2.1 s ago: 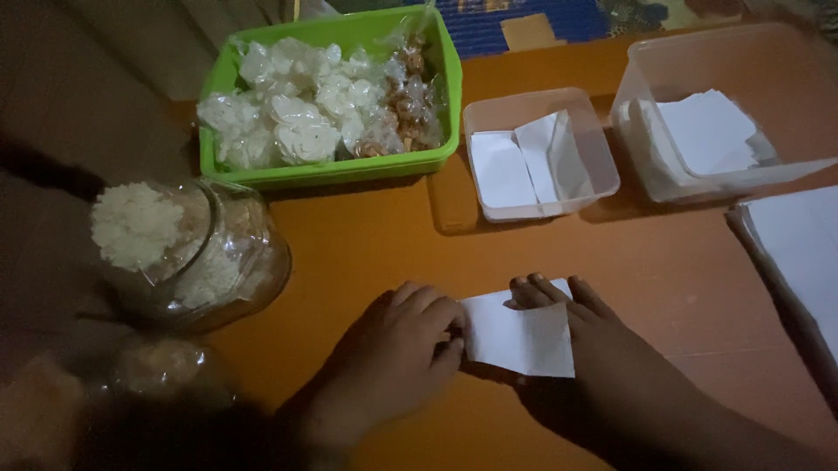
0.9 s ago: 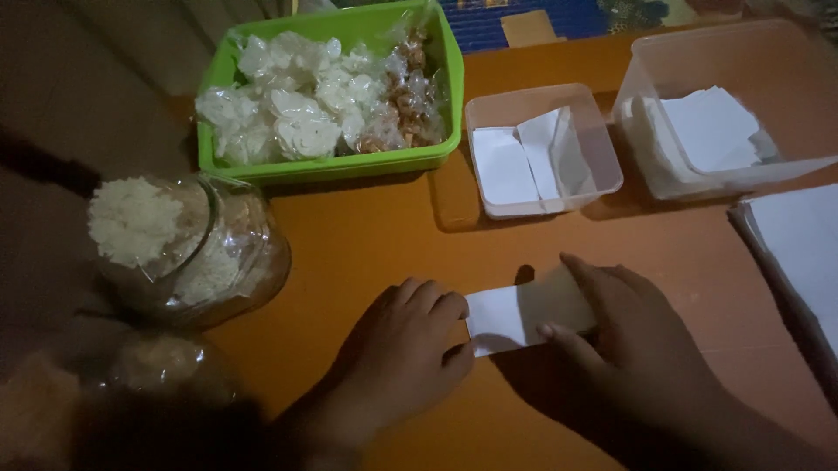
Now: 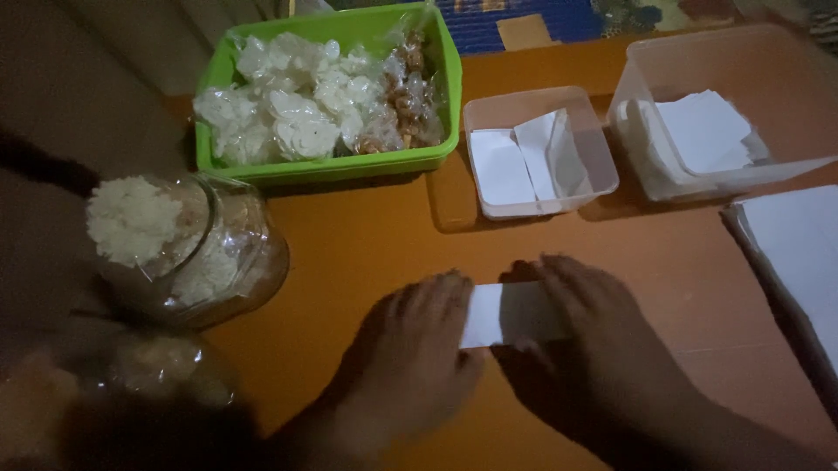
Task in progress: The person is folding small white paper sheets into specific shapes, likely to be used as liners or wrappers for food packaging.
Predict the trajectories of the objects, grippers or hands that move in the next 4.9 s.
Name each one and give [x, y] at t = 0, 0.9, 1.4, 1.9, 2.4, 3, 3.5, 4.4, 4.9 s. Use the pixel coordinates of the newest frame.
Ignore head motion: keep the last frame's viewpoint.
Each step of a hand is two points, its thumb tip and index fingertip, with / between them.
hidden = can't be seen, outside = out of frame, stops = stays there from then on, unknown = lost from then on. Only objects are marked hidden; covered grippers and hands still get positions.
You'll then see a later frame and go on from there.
folded white paper sheet: [511, 314] [508, 314] [510, 313] [498, 302] [500, 302] [500, 324] [508, 322] [542, 86] [509, 145]
left hand: [482, 346]/[470, 281] [516, 405]/[482, 303] [504, 395]/[467, 299] [497, 392]/[465, 296] [470, 337]/[429, 286] [458, 327]/[464, 319] [467, 314]/[454, 287] [524, 81]/[494, 54] [501, 126]/[503, 119]
right hand: [525, 353]/[531, 263] [492, 429]/[520, 306] [512, 411]/[573, 292] [509, 427]/[513, 309] [517, 391]/[513, 309] [516, 371]/[517, 290] [541, 340]/[546, 347] [564, 78]/[563, 96] [530, 145]/[520, 132]

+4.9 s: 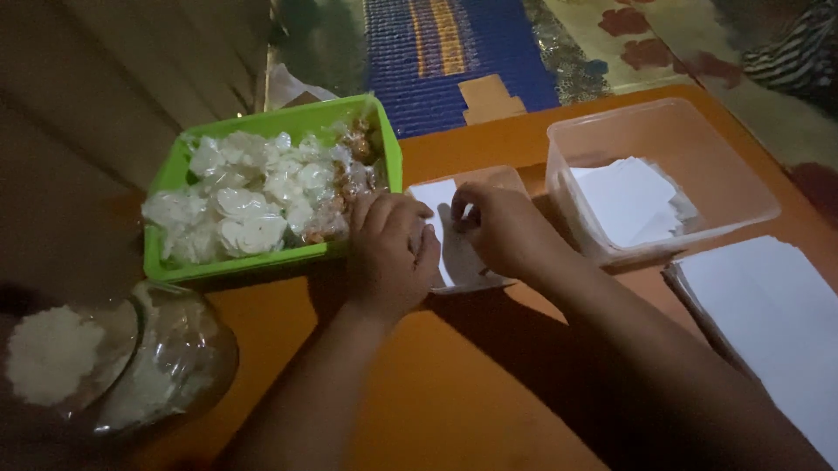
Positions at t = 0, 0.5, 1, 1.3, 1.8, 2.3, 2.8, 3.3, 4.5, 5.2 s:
folded white paper sheet: [441, 235] [447, 239] [450, 241] [450, 243] [451, 242] [453, 243] [448, 241] [462, 252] stops
white paper sheet: [775, 330] [775, 330] [775, 330] [775, 330] [775, 330] [775, 330] [775, 330] [775, 330] [775, 330] [771, 347]
left hand: [428, 223]/[427, 218] [429, 232]/[425, 231] [444, 239]/[428, 251] [447, 235]/[432, 249] [449, 250]/[429, 268] [446, 257]/[431, 266] [439, 259]/[430, 216] [457, 239]/[448, 224] outside/[837, 374] [794, 421]/[802, 370]
right hand: [465, 231]/[454, 219] [450, 242]/[455, 239] [458, 241]/[453, 240] [464, 254]/[459, 258] [501, 265]/[514, 259] [487, 259]/[487, 256] [468, 242]/[472, 249] [471, 238]/[461, 229] [817, 398]/outside outside/[837, 385]

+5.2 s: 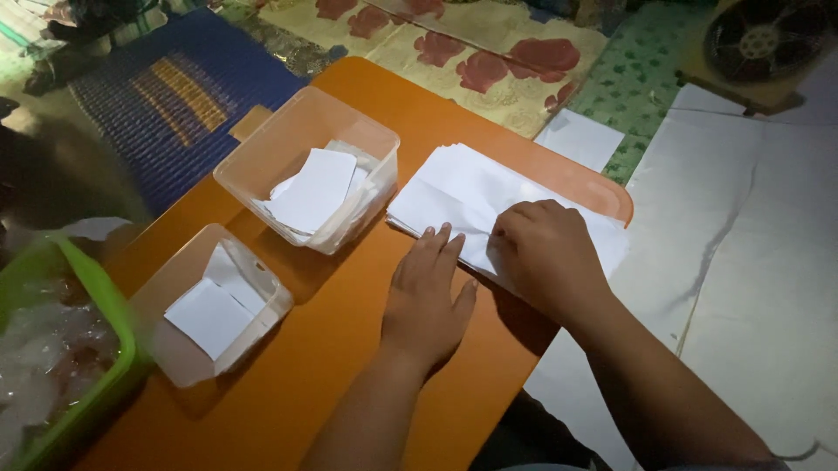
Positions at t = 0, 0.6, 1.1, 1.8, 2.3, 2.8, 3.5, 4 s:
white paper sheet: [498, 216] [483, 237] [449, 277] [315, 420] outside outside outside outside
left hand: [470, 283]/[461, 243] [460, 269]/[458, 237] [402, 270]/[408, 247] [197, 459]/[197, 434] outside outside outside outside
right hand: [501, 239]/[496, 233] [507, 242]/[499, 242] [434, 320]/[436, 224] outside/[222, 376] outside outside outside outside

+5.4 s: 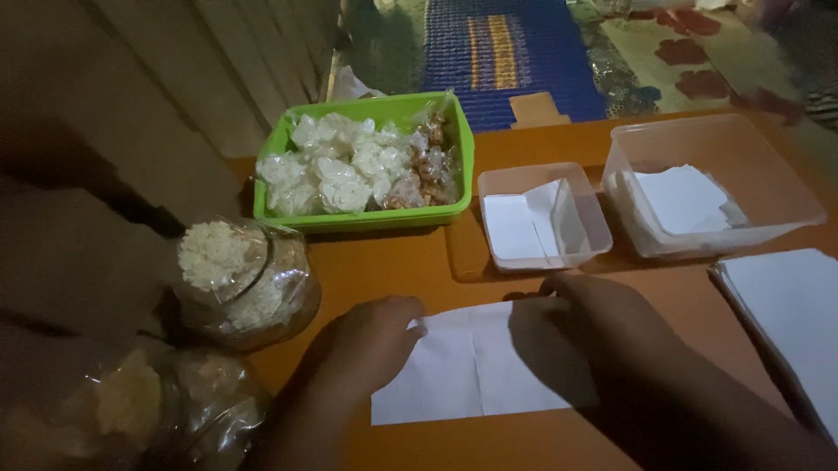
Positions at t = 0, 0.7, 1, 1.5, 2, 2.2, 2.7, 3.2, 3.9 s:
left hand: [419, 328]/[417, 333] [503, 395]/[480, 328] [492, 399]/[472, 318] [457, 400]/[441, 307] [400, 427]/[403, 302] [410, 429]/[399, 300] [519, 442]/[492, 340] [465, 410]/[446, 323] [389, 436]/[400, 382]
right hand: [554, 320]/[541, 299] [497, 394]/[485, 320] [498, 395]/[493, 317] [512, 389]/[521, 304] [560, 405]/[566, 293] [571, 408]/[581, 293] [494, 461]/[502, 349] [537, 397]/[560, 318] [590, 379]/[578, 362]

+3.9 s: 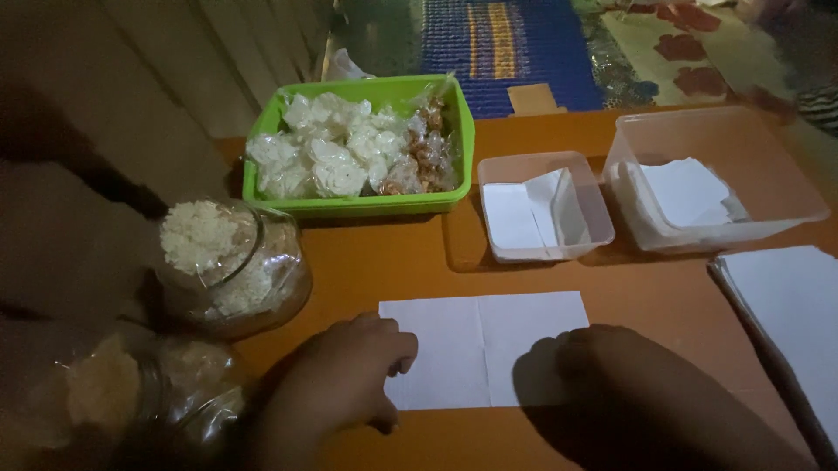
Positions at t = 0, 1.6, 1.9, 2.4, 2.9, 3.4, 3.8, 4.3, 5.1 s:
white paper sheet: [483, 351] [480, 324] [480, 324] [481, 323] [483, 324] [484, 322] stops
left hand: [383, 433]/[396, 377] [403, 346]/[392, 334] [396, 342]/[389, 333] [391, 345]/[388, 322] [470, 402]/[471, 324] [500, 440]/[484, 341] [504, 441]/[486, 340] [504, 443]/[487, 340] [507, 432]/[488, 345]
right hand: [589, 376]/[576, 359] [538, 355]/[563, 359] [543, 346]/[540, 333] [541, 337]/[540, 311] [538, 381]/[516, 308] [489, 447]/[489, 348] [498, 468]/[524, 346] [536, 436]/[592, 342] [484, 454]/[492, 325]

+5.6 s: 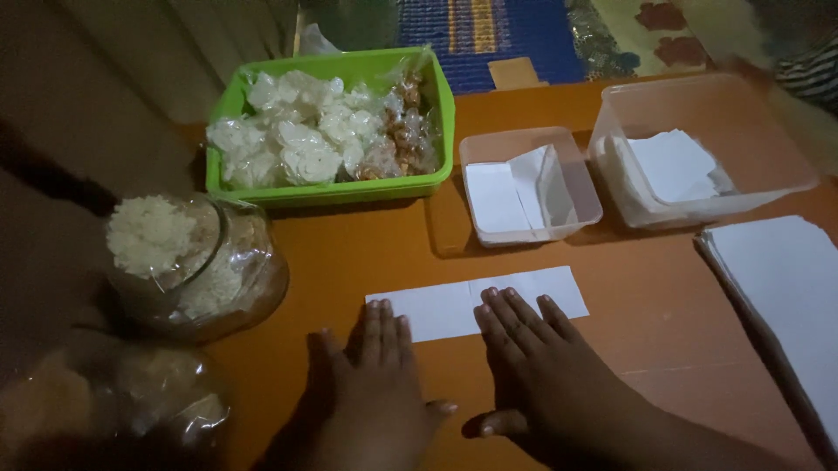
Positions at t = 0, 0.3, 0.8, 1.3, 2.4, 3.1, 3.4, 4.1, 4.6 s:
white paper sheet: [475, 306] [474, 306] [476, 308] [479, 310] [461, 327] [476, 330] [489, 328] stops
left hand: [458, 402]/[402, 316] [450, 392]/[367, 334] [420, 329]/[371, 286] [394, 327]/[377, 314] [427, 310]/[425, 284] [450, 317]/[446, 296] [445, 313]/[444, 297] [434, 354]/[436, 317] [438, 361]/[437, 316]
right hand: [473, 437]/[480, 309] [473, 435]/[479, 311] [488, 417]/[491, 301] [543, 352]/[537, 289] [502, 381]/[485, 319] [508, 373]/[487, 319] [515, 356]/[508, 320] [506, 360]/[503, 327] [496, 392]/[516, 275]

